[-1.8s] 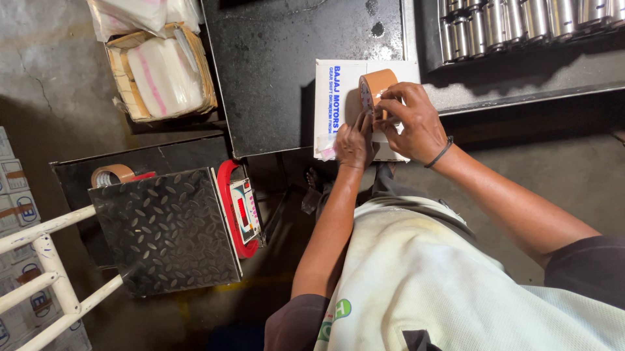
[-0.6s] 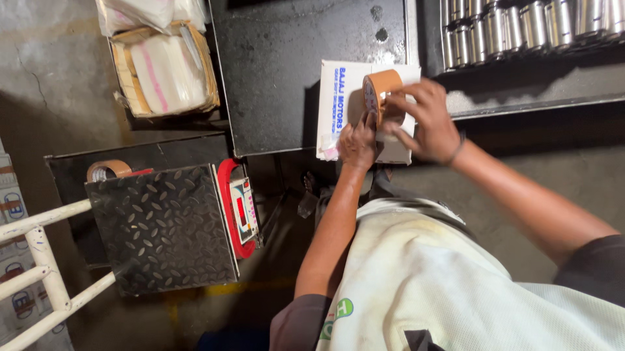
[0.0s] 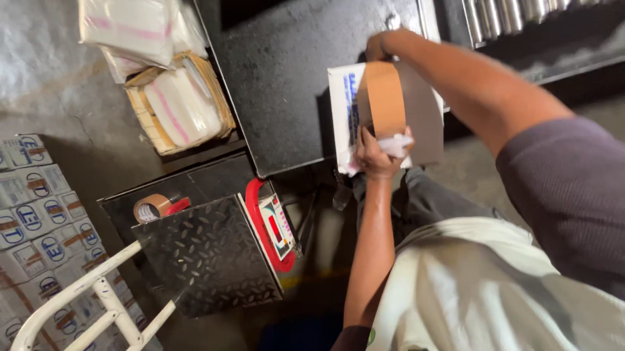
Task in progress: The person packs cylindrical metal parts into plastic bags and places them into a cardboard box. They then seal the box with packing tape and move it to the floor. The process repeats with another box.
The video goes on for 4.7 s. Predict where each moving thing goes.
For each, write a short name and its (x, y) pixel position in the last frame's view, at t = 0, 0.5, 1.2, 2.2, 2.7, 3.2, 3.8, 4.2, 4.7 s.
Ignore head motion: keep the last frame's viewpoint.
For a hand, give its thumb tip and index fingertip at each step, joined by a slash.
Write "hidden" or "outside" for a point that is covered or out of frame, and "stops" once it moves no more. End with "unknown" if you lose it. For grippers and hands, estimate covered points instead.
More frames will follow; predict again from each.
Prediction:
white printed carton: (385, 117) (383, 114) (394, 98) (349, 140) (206, 236) (199, 256) (592, 322) outside outside
brown packing tape roll: hidden hidden (380, 183) (260, 134) stops
folded bundle of plastic bags: (394, 146) (367, 174) (336, 205) (349, 207) (296, 262) (207, 282) (594, 245) outside (611, 269)
left hand: (411, 127)/(373, 120) (392, 157)/(383, 152) (350, 204)/(338, 198) (352, 206)/(353, 199) (290, 258)/(281, 266) (213, 278)/(212, 280) (579, 261)/(561, 246) outside outside
right hand: (365, 67)/(366, 58) (328, 83)/(346, 69) (365, 155)/(362, 162) (323, 55)/(317, 74) (199, 181)/(211, 179) (140, 223)/(144, 218) (527, 350)/(534, 326) outside outside

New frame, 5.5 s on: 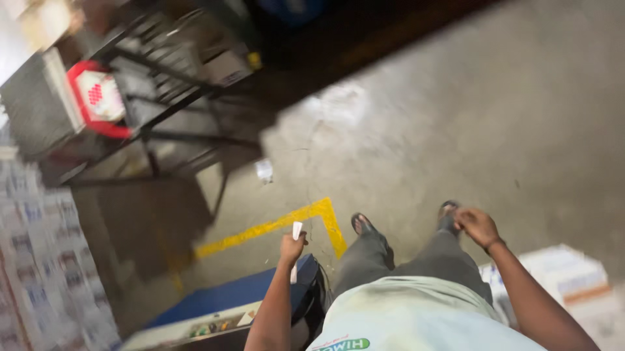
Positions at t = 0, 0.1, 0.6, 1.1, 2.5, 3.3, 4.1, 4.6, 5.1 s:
folded bundle of plastic bags: (296, 239) (273, 242) (242, 193) (125, 29) outside outside outside (160, 24) outside
left hand: (308, 225)/(310, 227) (283, 225)/(285, 227) (241, 176)/(246, 188) (136, 19)/(113, 3) outside outside outside (161, 3)/(160, 4) outside
right hand: (447, 206)/(447, 211) (435, 200)/(436, 204) (257, 30)/(257, 24) outside outside outside outside outside outside

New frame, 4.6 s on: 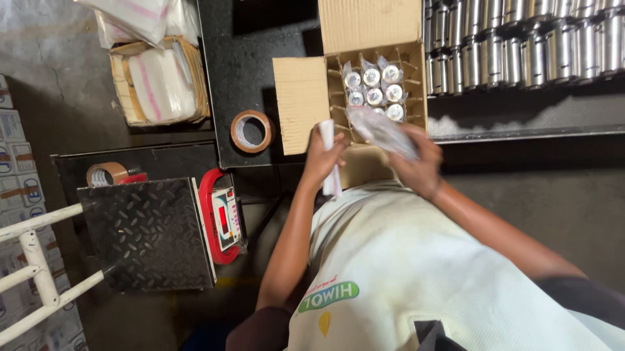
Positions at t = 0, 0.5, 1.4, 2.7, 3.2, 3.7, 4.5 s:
folded bundle of plastic bags: (330, 156) (359, 138) (370, 138) (377, 117) (317, 170) (353, 156) (367, 123)
clear plastic bag: hidden (367, 119) (395, 137) (406, 109) (349, 141) hidden hidden
shiny metal cylinder: hidden hidden hidden (439, 124) (364, 135) hidden hidden
clear plastic bag: hidden hidden hidden hidden hidden (375, 127) (392, 100)
left hand: (345, 141)/(333, 125) (357, 128)/(362, 116) (383, 146)/(377, 141) (389, 124)/(386, 113) (319, 150)/(324, 152) (354, 132)/(356, 120) (386, 123)/(380, 112)
right hand: (387, 145)/(396, 122) (383, 124)/(387, 127) (418, 149)/(425, 110) (458, 117)/(451, 132) (361, 132)/(356, 121) (385, 121)/(389, 125) (445, 122)/(440, 125)

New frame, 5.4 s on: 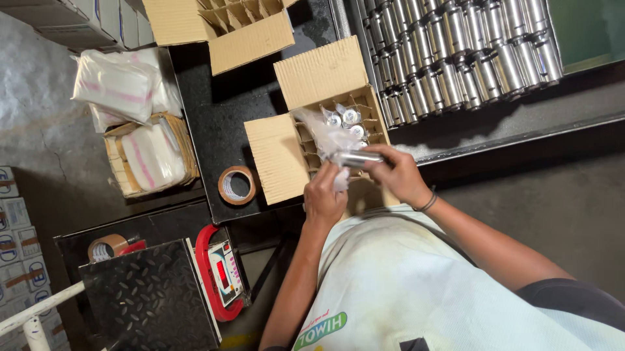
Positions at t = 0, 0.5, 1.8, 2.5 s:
folded bundle of plastic bags: (340, 180) (332, 189) (327, 185) (339, 172)
clear plastic bag: (325, 137) (365, 174) hidden hidden
left hand: (341, 183)/(343, 165) (332, 160)/(337, 170) (318, 175)/(319, 165) (352, 173)/(346, 171)
right hand: (373, 158)/(368, 153) (379, 164)/(364, 160) (342, 183)/(346, 175) (391, 159)/(396, 137)

